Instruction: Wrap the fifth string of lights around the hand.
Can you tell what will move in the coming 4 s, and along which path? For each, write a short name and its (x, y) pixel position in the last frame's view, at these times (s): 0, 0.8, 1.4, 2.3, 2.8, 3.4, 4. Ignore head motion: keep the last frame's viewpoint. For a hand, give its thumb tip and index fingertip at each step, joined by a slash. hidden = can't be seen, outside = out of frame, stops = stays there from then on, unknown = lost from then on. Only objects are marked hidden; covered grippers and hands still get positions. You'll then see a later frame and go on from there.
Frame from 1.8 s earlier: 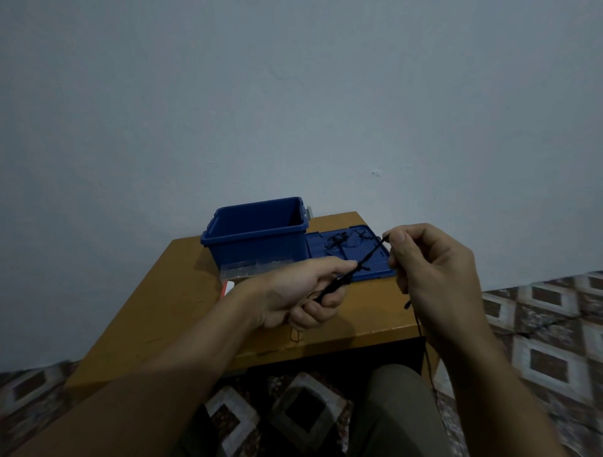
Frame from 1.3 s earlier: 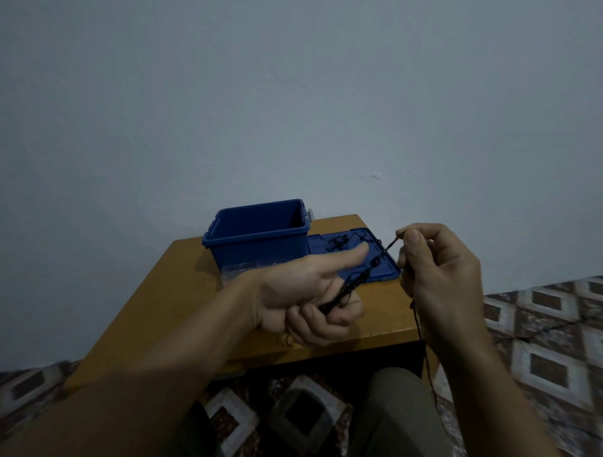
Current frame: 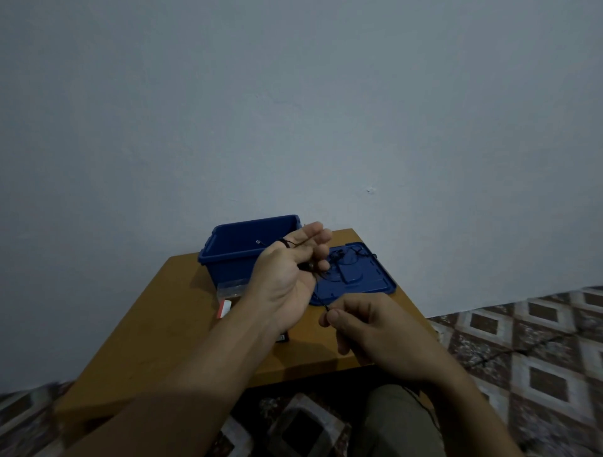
black string of lights: (308, 266) (296, 271) (293, 275) (330, 296) (331, 276) (312, 265) (316, 300)
left hand: (314, 247)/(324, 227) (299, 254)/(311, 233) (297, 254)/(313, 241) (354, 254)/(325, 313) (342, 251)/(375, 251) (304, 221)/(336, 233) (326, 242)/(348, 293)
right hand: (329, 308)/(322, 327) (322, 317)/(317, 334) (330, 300)/(346, 331) (359, 270)/(350, 286) (330, 305)/(328, 324) (329, 301)/(341, 329) (344, 287)/(350, 307)

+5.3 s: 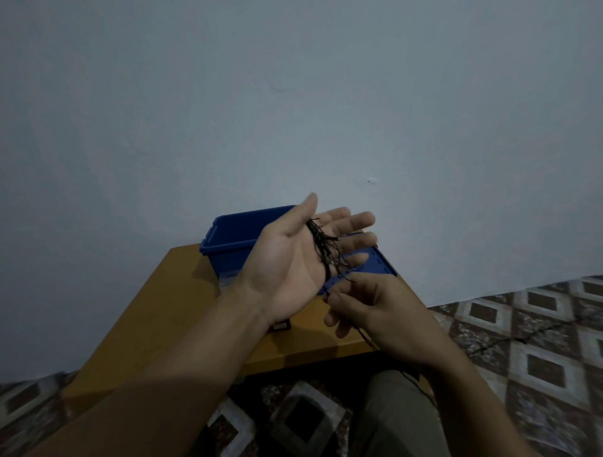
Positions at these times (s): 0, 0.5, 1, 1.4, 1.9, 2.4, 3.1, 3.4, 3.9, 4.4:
black string of lights: (324, 248) (313, 247) (310, 257) (317, 287) (329, 266) (322, 254) (311, 248) (310, 252) (326, 290) (326, 275)
left hand: (318, 196)/(355, 212) (297, 198)/(327, 210) (313, 230)/(333, 229) (338, 234)/(341, 299) (342, 219)/(317, 288) (327, 211)/(367, 219) (298, 198)/(326, 214) (295, 199)/(308, 223) (336, 230)/(365, 296) (343, 228)/(313, 291)
right hand: (332, 293)/(332, 307) (330, 291)/(337, 316) (328, 291)/(349, 320) (350, 266)/(357, 293) (355, 258)/(347, 273) (331, 294)/(332, 310) (328, 295)/(338, 317) (337, 275)/(369, 304) (363, 258)/(359, 276) (351, 262)/(342, 278)

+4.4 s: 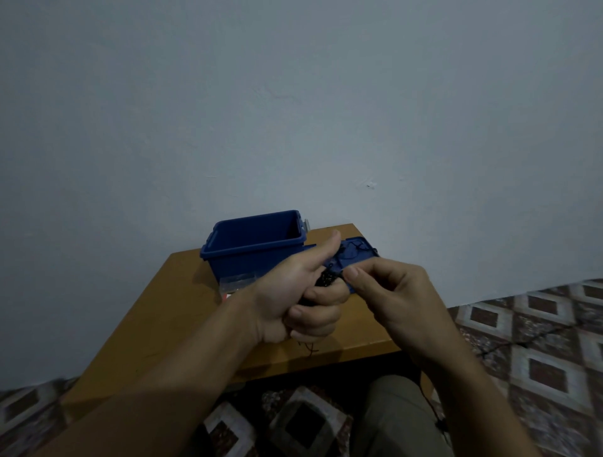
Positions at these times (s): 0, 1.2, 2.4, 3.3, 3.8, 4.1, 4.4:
black string of lights: (325, 280) (316, 257) (326, 284) (320, 253) (304, 239) (307, 238) (313, 255)
left hand: (342, 234)/(312, 296) (314, 229)/(337, 217) (341, 233)/(318, 302) (291, 185)/(369, 219) (278, 185)/(338, 198) (272, 183)/(295, 197) (297, 197)/(314, 215)
right hand: (350, 267)/(341, 283) (325, 314)/(330, 335) (356, 264)/(349, 277) (334, 294)/(333, 303) (324, 301)/(320, 316) (325, 304)/(306, 303) (327, 303)/(338, 333)

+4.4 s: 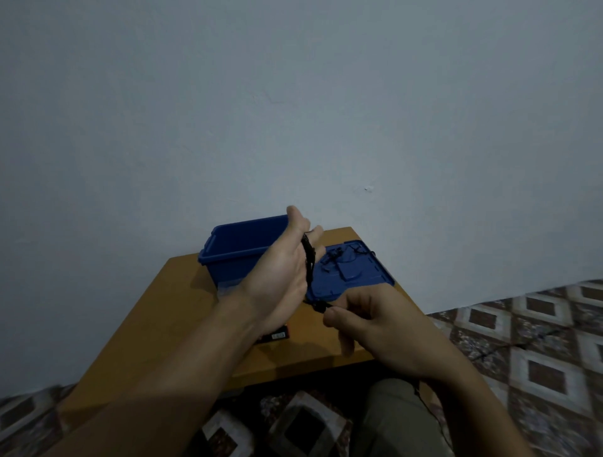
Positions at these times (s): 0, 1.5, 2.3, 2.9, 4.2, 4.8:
black string of lights: (310, 259) (318, 305) (317, 265) (305, 256) (320, 300) (321, 296)
left hand: (293, 203)/(311, 219) (332, 305)/(326, 319) (316, 223)/(325, 246) (287, 208)/(329, 226) (334, 239)/(334, 319) (339, 240)/(368, 299)
right hand: (324, 308)/(336, 337) (342, 276)/(342, 293) (328, 297)/(331, 324) (332, 289)/(351, 315) (346, 272)/(344, 288) (334, 288)/(332, 309)

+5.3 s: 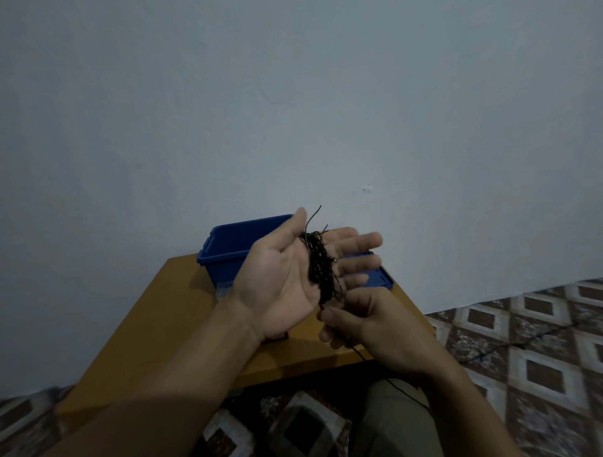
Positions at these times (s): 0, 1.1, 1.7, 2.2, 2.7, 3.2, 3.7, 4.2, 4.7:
black string of lights: (320, 266) (315, 275) (326, 293) (325, 301) (324, 282) (322, 254) (317, 246) (312, 265) (312, 292)
left hand: (309, 211)/(362, 235) (304, 212)/(351, 268) (345, 239)/(325, 313) (352, 262)/(315, 317) (321, 215)/(383, 274) (292, 191)/(369, 223) (271, 189)/(337, 218) (285, 201)/(329, 239) (323, 222)/(353, 303)
right hand: (326, 310)/(326, 326) (343, 273)/(377, 306) (365, 270)/(362, 281) (346, 279)/(345, 293) (338, 290)/(320, 293) (324, 301)/(324, 317) (327, 293)/(335, 314) (337, 282)/(374, 313) (351, 273)/(347, 294)

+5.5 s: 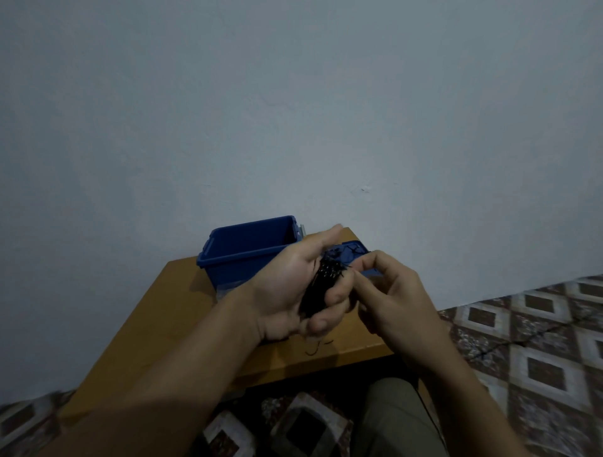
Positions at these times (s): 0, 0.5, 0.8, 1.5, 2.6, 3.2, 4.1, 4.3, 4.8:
black string of lights: (320, 285) (325, 263) (320, 251) (313, 248) (306, 275) (322, 282) (305, 267) (301, 257) (299, 254)
left hand: (344, 228)/(333, 300) (308, 197)/(381, 244) (285, 189)/(349, 216) (278, 195)/(315, 218) (318, 214)/(336, 285) (338, 226)/(330, 316) (270, 209)/(350, 235) (258, 200)/(336, 221) (249, 201)/(318, 217)
right hand: (348, 266)/(348, 279) (329, 293)/(324, 292) (328, 292)/(321, 294) (327, 294)/(330, 313) (353, 268)/(358, 297) (359, 257)/(348, 271) (317, 306)/(311, 301) (318, 302)/(313, 277) (322, 297)/(316, 313)

